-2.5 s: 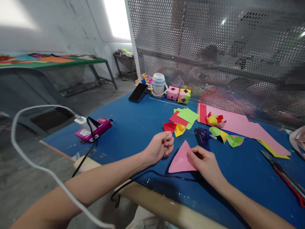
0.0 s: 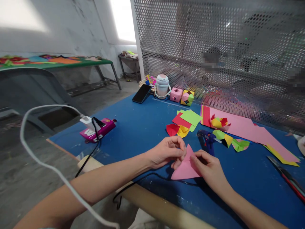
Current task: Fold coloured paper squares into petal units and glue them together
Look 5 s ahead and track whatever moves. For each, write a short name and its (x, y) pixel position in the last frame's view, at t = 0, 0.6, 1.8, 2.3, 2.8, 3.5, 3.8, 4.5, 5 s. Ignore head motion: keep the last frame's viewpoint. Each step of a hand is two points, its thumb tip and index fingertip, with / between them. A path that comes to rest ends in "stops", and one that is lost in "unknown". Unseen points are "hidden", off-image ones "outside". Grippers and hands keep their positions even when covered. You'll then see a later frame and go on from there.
pink folded paper square: (187, 167) (185, 165) (184, 162) (184, 161) (181, 146) (178, 139) (176, 142) (175, 150) (175, 151)
left hand: (185, 153)/(182, 150) (182, 140)/(173, 140) (185, 153)/(187, 153) (183, 152)/(184, 151) (180, 140)/(178, 139) (172, 132)/(172, 130) (174, 132)/(173, 131) (173, 141)/(176, 135) (168, 124)/(170, 124)
right hand: (192, 156)/(191, 162) (192, 155)/(191, 162) (191, 154)/(189, 160) (191, 153)/(187, 153) (191, 141)/(188, 142) (186, 138)/(188, 139) (184, 140)/(184, 138) (183, 143)/(183, 144) (183, 144)/(183, 145)

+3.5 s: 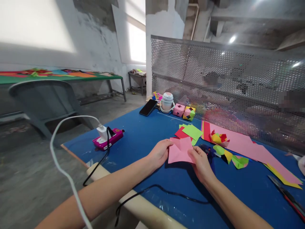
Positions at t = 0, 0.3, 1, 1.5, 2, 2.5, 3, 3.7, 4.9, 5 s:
pink folded paper square: (181, 151) (179, 155) (177, 163) (177, 164) (178, 164) (179, 162) (188, 163) (185, 177) (181, 181) (181, 180)
left hand: (176, 144)/(175, 142) (177, 145)/(176, 143) (175, 153)/(178, 148) (171, 137)/(174, 137) (178, 148)/(178, 142) (179, 154)/(180, 151) (187, 153)/(188, 149) (172, 117)/(170, 114) unknown
right hand: (188, 151)/(190, 152) (186, 153)/(186, 151) (185, 157)/(185, 157) (185, 157)/(184, 158) (185, 157)/(185, 158) (218, 135)/(218, 119) unknown

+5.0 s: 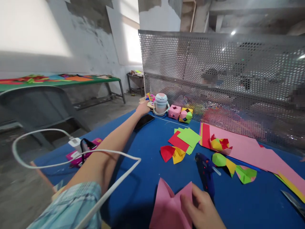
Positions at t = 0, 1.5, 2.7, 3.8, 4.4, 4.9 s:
pink folded paper square: (172, 207) (178, 193) (177, 199) (178, 202) (180, 203) (180, 204)
left hand: (152, 109)/(152, 103) (180, 181)/(179, 180) (183, 180)/(182, 184) (178, 189)/(180, 189) (182, 190)/(183, 190) (182, 189)/(183, 192)
right hand: (181, 195)/(180, 205) (187, 184)/(186, 189) (185, 187)/(186, 196) (186, 189)/(186, 193) (190, 191)/(181, 192) (188, 192)/(180, 192)

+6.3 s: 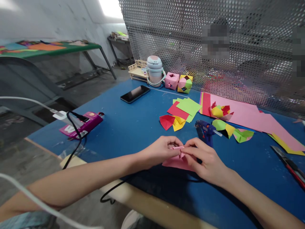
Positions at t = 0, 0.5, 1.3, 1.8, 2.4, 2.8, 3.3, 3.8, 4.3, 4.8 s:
pink folded paper square: (179, 160) (181, 157) (181, 156) (183, 137) (200, 123) (200, 126) (188, 140) (190, 136) (190, 140) (189, 141)
left hand: (184, 152)/(185, 151) (180, 150)/(183, 149) (185, 146)/(183, 149) (188, 129)/(184, 129) (196, 125)/(206, 115) (198, 124)/(203, 120) (196, 130)/(194, 129) (198, 127)/(190, 127) (195, 130)/(187, 129) (189, 133)/(186, 132)
right hand: (189, 155)/(178, 152) (189, 150)/(185, 151) (187, 149)/(186, 147) (192, 134)/(188, 129) (214, 115)/(210, 115) (214, 122)/(205, 119) (203, 133)/(191, 132) (201, 126)/(196, 131) (201, 126)/(194, 129) (197, 131)/(193, 133)

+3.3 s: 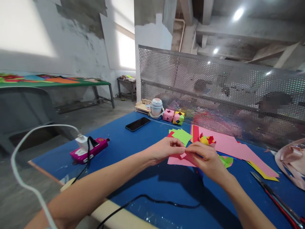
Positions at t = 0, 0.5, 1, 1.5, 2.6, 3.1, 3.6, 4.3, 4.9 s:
pink folded paper square: (182, 159) (183, 157) (183, 161) (182, 162) (181, 166) (181, 162) (184, 159) (184, 155) (184, 160)
left hand: (186, 150)/(185, 150) (188, 150)/(183, 150) (186, 153)/(181, 153) (182, 156)/(180, 155) (180, 156)/(183, 156) (182, 154)/(185, 155) (187, 154)/(187, 159) (180, 151)/(178, 149) (183, 152)/(179, 155)
right hand: (191, 153)/(183, 153) (190, 149)/(187, 153) (190, 149)/(185, 152) (188, 153)/(185, 155) (183, 154)/(180, 157) (187, 149)/(185, 147) stops

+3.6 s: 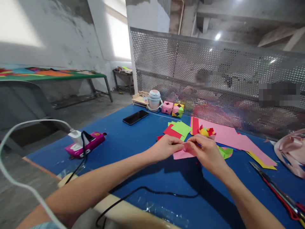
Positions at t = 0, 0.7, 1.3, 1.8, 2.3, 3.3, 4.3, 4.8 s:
pink folded paper square: (183, 152) (184, 148) (183, 153) (184, 151) (184, 162) (182, 164) (183, 152) (183, 153)
left hand: (187, 146)/(187, 151) (179, 144)/(177, 142) (182, 145)/(178, 148) (185, 141)/(179, 147) (181, 152)/(182, 156) (180, 153)/(179, 156) (180, 147)/(178, 146) (180, 148)/(177, 147)
right hand: (190, 142)/(188, 146) (187, 143)/(184, 140) (188, 143)/(184, 146) (187, 141)/(188, 142) (183, 145)/(184, 148) (185, 145)/(184, 150) (187, 146)/(184, 148) (187, 144)/(184, 148)

